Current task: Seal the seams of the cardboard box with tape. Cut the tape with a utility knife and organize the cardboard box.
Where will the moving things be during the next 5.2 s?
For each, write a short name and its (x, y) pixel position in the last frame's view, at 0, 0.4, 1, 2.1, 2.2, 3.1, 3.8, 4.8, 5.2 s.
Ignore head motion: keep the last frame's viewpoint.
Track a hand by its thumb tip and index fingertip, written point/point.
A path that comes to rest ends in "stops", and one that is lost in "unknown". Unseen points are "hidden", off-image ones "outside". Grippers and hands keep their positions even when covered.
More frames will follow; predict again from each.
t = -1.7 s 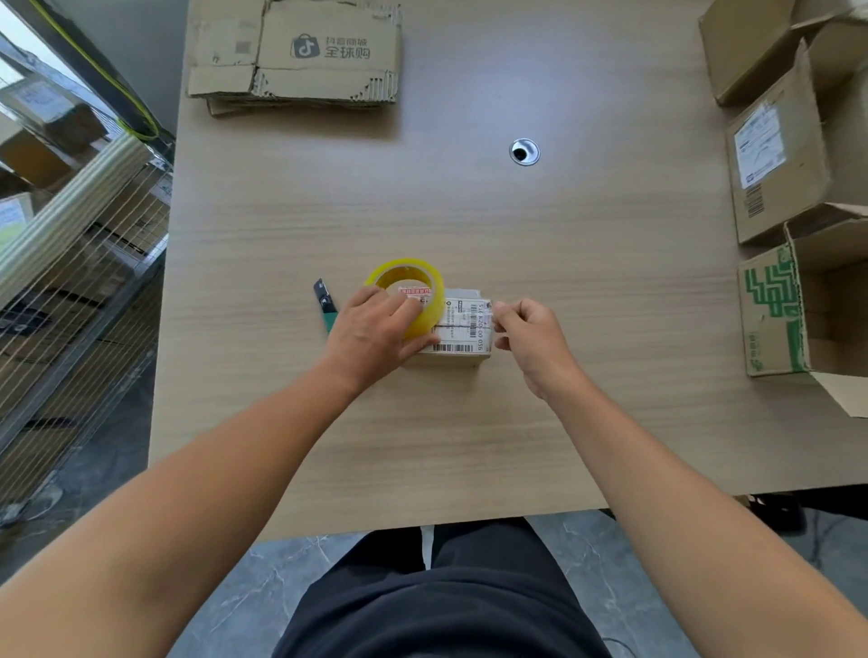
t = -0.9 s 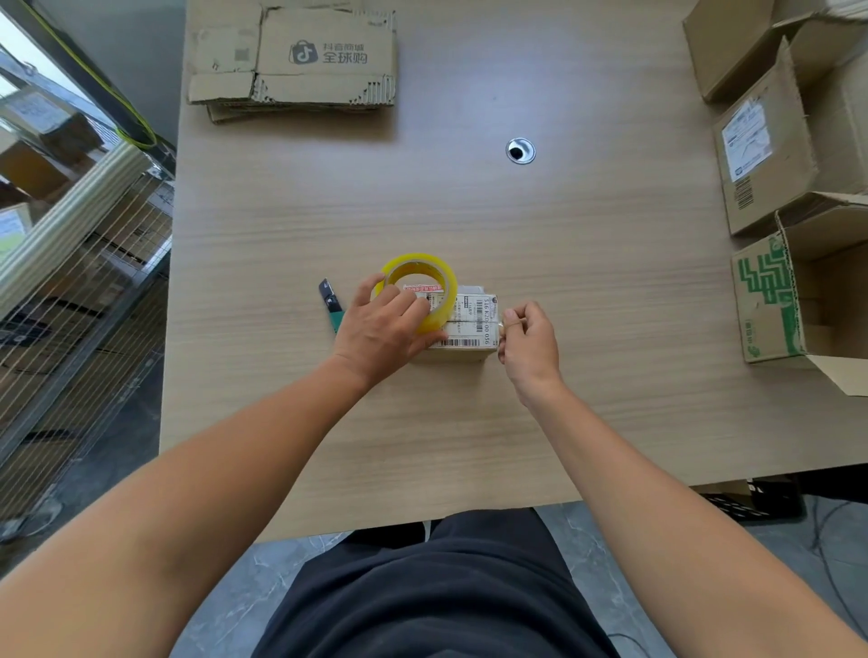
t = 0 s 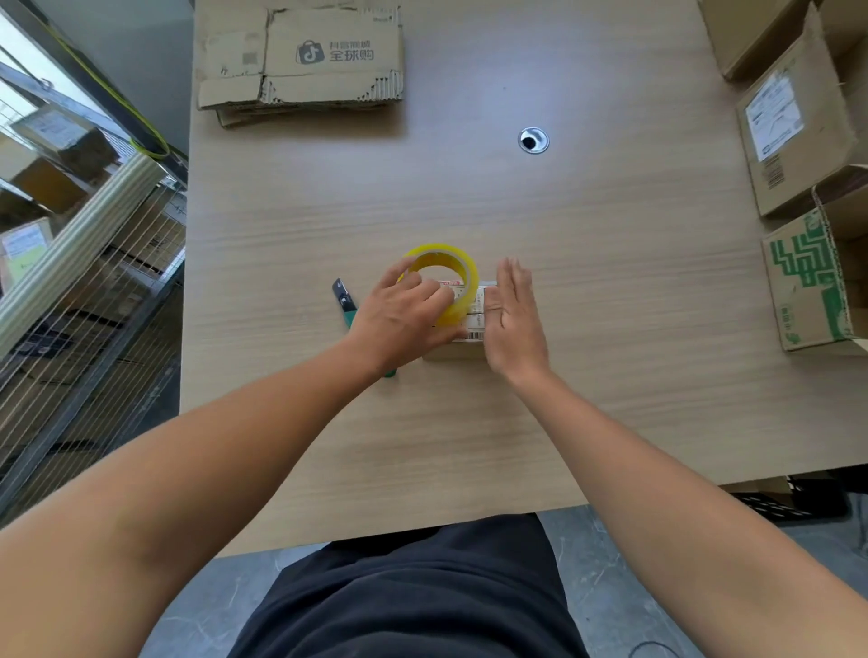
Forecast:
yellow tape roll: (441, 281) (416, 286) (374, 352) (376, 382) (373, 385) (366, 266) (378, 300) (354, 322) (342, 279)
small cardboard box with white label: (464, 323) (453, 323) (444, 334) (451, 323) (456, 323) (458, 266) (465, 280) stops
green utility knife: (350, 313) (350, 313) (350, 313) (350, 313) (350, 313) (361, 335) (501, 329) (433, 322) (428, 348)
left hand: (462, 316)/(433, 298) (434, 288)/(398, 287) (395, 332)/(370, 339) (411, 346)/(424, 307) (408, 346)/(421, 308) (400, 254)/(431, 228) (412, 276)/(435, 245) (386, 296)/(384, 297) (368, 278)/(352, 271)
right hand: (492, 290)/(506, 262) (488, 287)/(500, 262) (466, 299)/(480, 272) (487, 268)/(499, 241) (498, 327)/(505, 297) (384, 345)/(398, 307) (481, 341)/(490, 365) (419, 318)/(427, 277) (410, 353)/(447, 346)

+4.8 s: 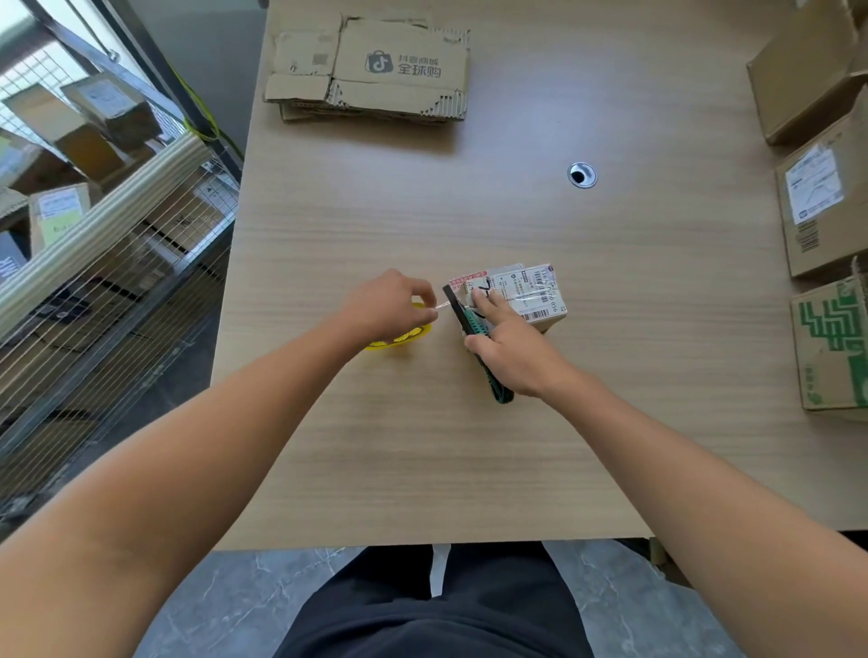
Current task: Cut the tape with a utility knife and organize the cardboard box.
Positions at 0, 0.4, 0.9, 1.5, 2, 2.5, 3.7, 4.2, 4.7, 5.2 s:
yellow tape roll: (399, 330) (397, 287) (445, 282) (471, 335) (446, 329) (467, 346) (425, 320) (432, 328) (399, 344) (407, 328)
small cardboard box with white label: (515, 297) (517, 298) (510, 291) (510, 300) (498, 294) (505, 282) (473, 293) stops
green utility knife: (476, 339) (468, 365) (465, 365) (545, 326) (566, 291) (577, 296) (552, 315) (510, 290) (471, 343) (460, 368)
left hand: (435, 308)/(431, 309) (423, 289)/(408, 280) (459, 321)/(453, 280) (497, 356)/(484, 327) (467, 314)/(468, 315) (494, 319)/(502, 304) (443, 321)/(470, 277) (452, 326)/(473, 279) (419, 332)/(421, 324) (424, 326)/(418, 326)
right hand: (467, 335)/(476, 295) (453, 367)/(485, 365) (466, 383)/(472, 391) (509, 334)/(524, 303) (510, 312)/(517, 313) (514, 313)/(521, 323) (510, 322)/(511, 320) (471, 305)/(476, 328) (456, 344)/(462, 343) (451, 361)/(465, 354)

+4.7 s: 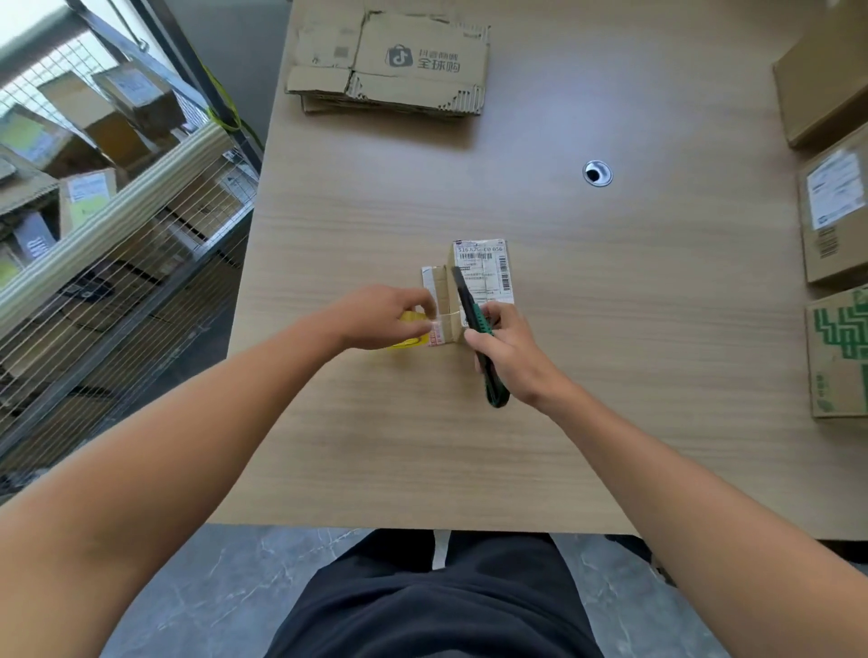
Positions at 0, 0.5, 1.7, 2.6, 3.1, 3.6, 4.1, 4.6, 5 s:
yellow tape roll: (408, 332) (417, 317) (432, 286) (377, 273) (394, 294) (406, 372) (422, 345) (483, 368) (499, 398)
small cardboard box with white label: (475, 282) (477, 285) (472, 288) (455, 299) (467, 311) (485, 296) (486, 288) stops
green utility knife: (479, 331) (471, 356) (510, 308) (513, 312) (482, 340) (521, 311) (516, 315) (573, 317) (605, 325)
left hand: (429, 322)/(431, 314) (434, 316)/(428, 316) (454, 323)/(435, 280) (405, 278)/(389, 265) (427, 315)/(420, 290) (438, 360)/(447, 356) (439, 323)/(460, 324) (503, 364)/(505, 334) (517, 379)/(505, 350)
right hand: (464, 333)/(470, 333) (458, 351)/(473, 346) (484, 314)/(493, 291) (495, 322)/(486, 299) (503, 351)/(487, 321) (499, 335)/(490, 296) (472, 334)/(473, 333) (521, 338)/(530, 353) (548, 343)/(552, 362)

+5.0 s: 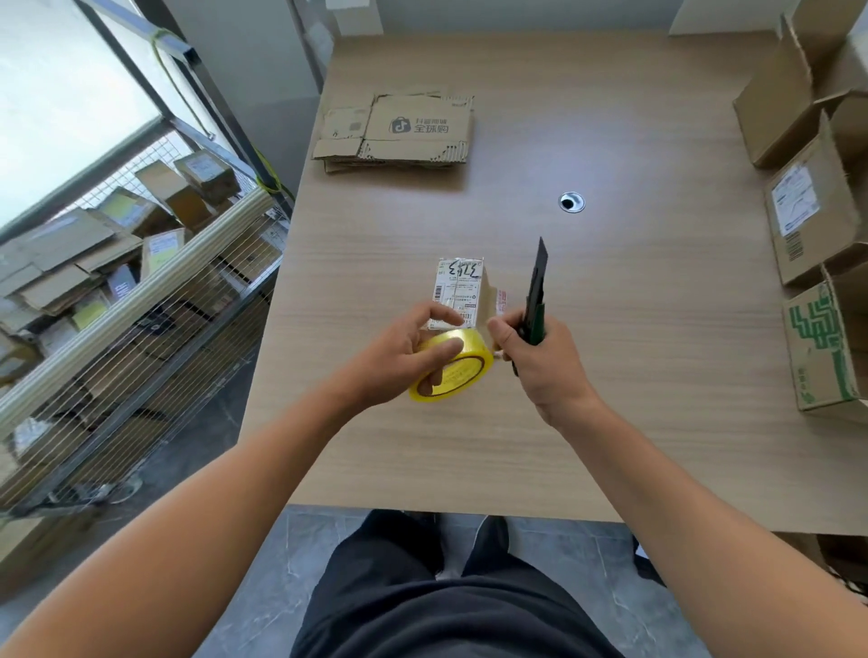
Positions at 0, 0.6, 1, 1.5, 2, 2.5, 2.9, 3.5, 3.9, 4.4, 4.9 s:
yellow tape roll: (450, 364) (398, 319) (415, 318) (418, 318) (424, 326) (381, 345) (403, 325) (405, 325) (408, 334) (404, 335) (408, 329)
green utility knife: (536, 304) (495, 314) (516, 325) (519, 334) (462, 342) (469, 348) (474, 340) (475, 334) (473, 327) (459, 333) (451, 345)
left hand: (460, 345)/(456, 327) (425, 317)/(432, 285) (441, 321)/(454, 289) (441, 327)/(451, 292) (446, 332)/(455, 293) (424, 329)/(427, 328) (431, 328)/(453, 297) (428, 321)/(424, 324) (429, 326)/(424, 327) (430, 327)/(421, 326) (427, 321)/(427, 320)
right hand: (491, 321)/(497, 338) (477, 315)/(476, 321) (487, 325)/(492, 322) (490, 324)/(489, 328) (469, 357)/(462, 327) (488, 345)/(473, 328) (486, 343)/(471, 325) (481, 339)/(475, 325) (475, 335)/(472, 317) (430, 347)/(446, 315) (428, 343)/(457, 315)

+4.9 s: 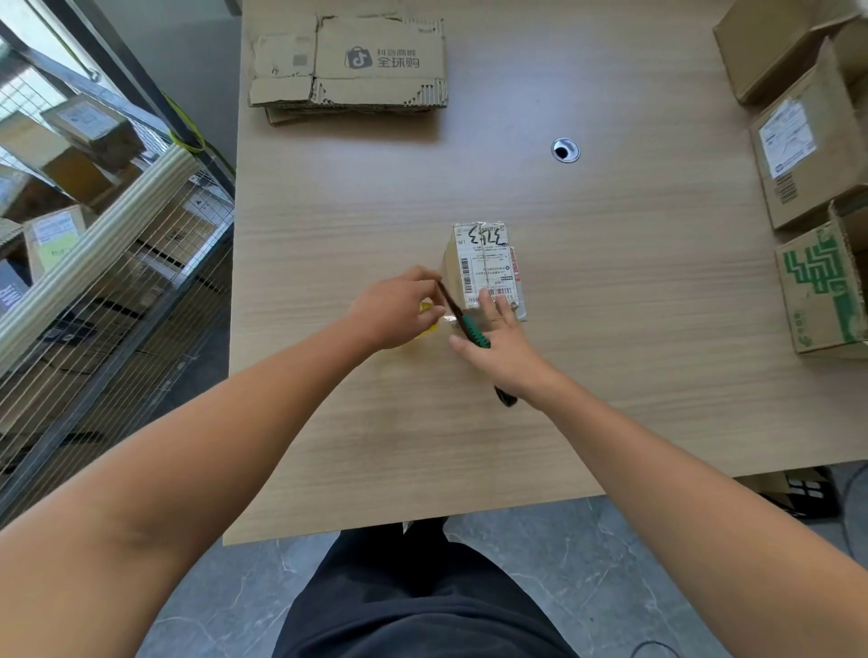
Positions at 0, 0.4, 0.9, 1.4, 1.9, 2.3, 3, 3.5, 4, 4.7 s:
yellow tape roll: (422, 320) (426, 311) (405, 294) (383, 278) (357, 306) (339, 326) stops
small cardboard box with white label: (484, 269) (481, 270) (477, 270) (477, 266) (471, 257) (469, 257) (471, 260) (469, 261) (465, 264) (490, 200)
green utility knife: (473, 334) (475, 350) (503, 368) (479, 336) (456, 306) (458, 307) (514, 294) (539, 305) (431, 361) (416, 352)
left hand: (441, 307)/(438, 306) (444, 307)/(436, 305) (448, 309)/(439, 306) (404, 275)/(396, 272) (390, 304)/(386, 297) (380, 341)/(376, 332) (421, 275)/(413, 270) (459, 270)/(436, 246) (463, 267)/(436, 236) (463, 206)/(465, 201)
right hand: (450, 336)/(473, 297) (458, 345)/(481, 293) (492, 349)/(482, 310) (462, 341)/(474, 356) (450, 318)/(471, 311) (458, 312)/(473, 313) (485, 286)/(491, 265) (524, 326)/(534, 332) (425, 388)/(443, 362) (560, 207)/(526, 224)

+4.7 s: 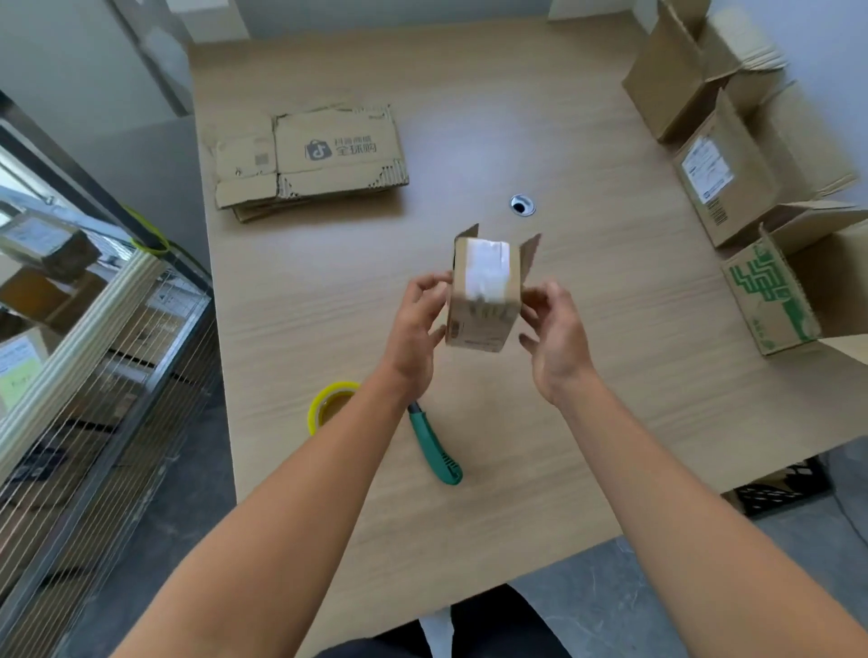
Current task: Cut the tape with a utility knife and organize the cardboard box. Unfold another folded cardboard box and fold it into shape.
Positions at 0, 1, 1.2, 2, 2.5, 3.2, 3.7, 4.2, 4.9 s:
small cardboard box with white label: (486, 292) (540, 401) (544, 402) (552, 401) (582, 276) (639, 83) stops
folded cardboard box with printed logo: (315, 157) (315, 157) (315, 157) (315, 157) (315, 157) (315, 157) (315, 157) (314, 166) (473, 233)
left hand: (453, 290)/(453, 283) (523, 426)/(526, 411) (544, 437)/(523, 409) (551, 390)/(539, 335) (574, 270)/(562, 271) (628, 67)/(623, 80) (476, 127)/(455, 126) (276, 152)/(225, 174) (429, 234)/(416, 226)
right hand: (542, 279)/(513, 296) (568, 408)/(561, 415) (565, 417)/(580, 431) (568, 451)/(586, 373) (605, 295)/(610, 244) (715, 76)/(723, 49) (531, 126)/(529, 105) (369, 147)/(381, 116) (571, 190)/(559, 192)

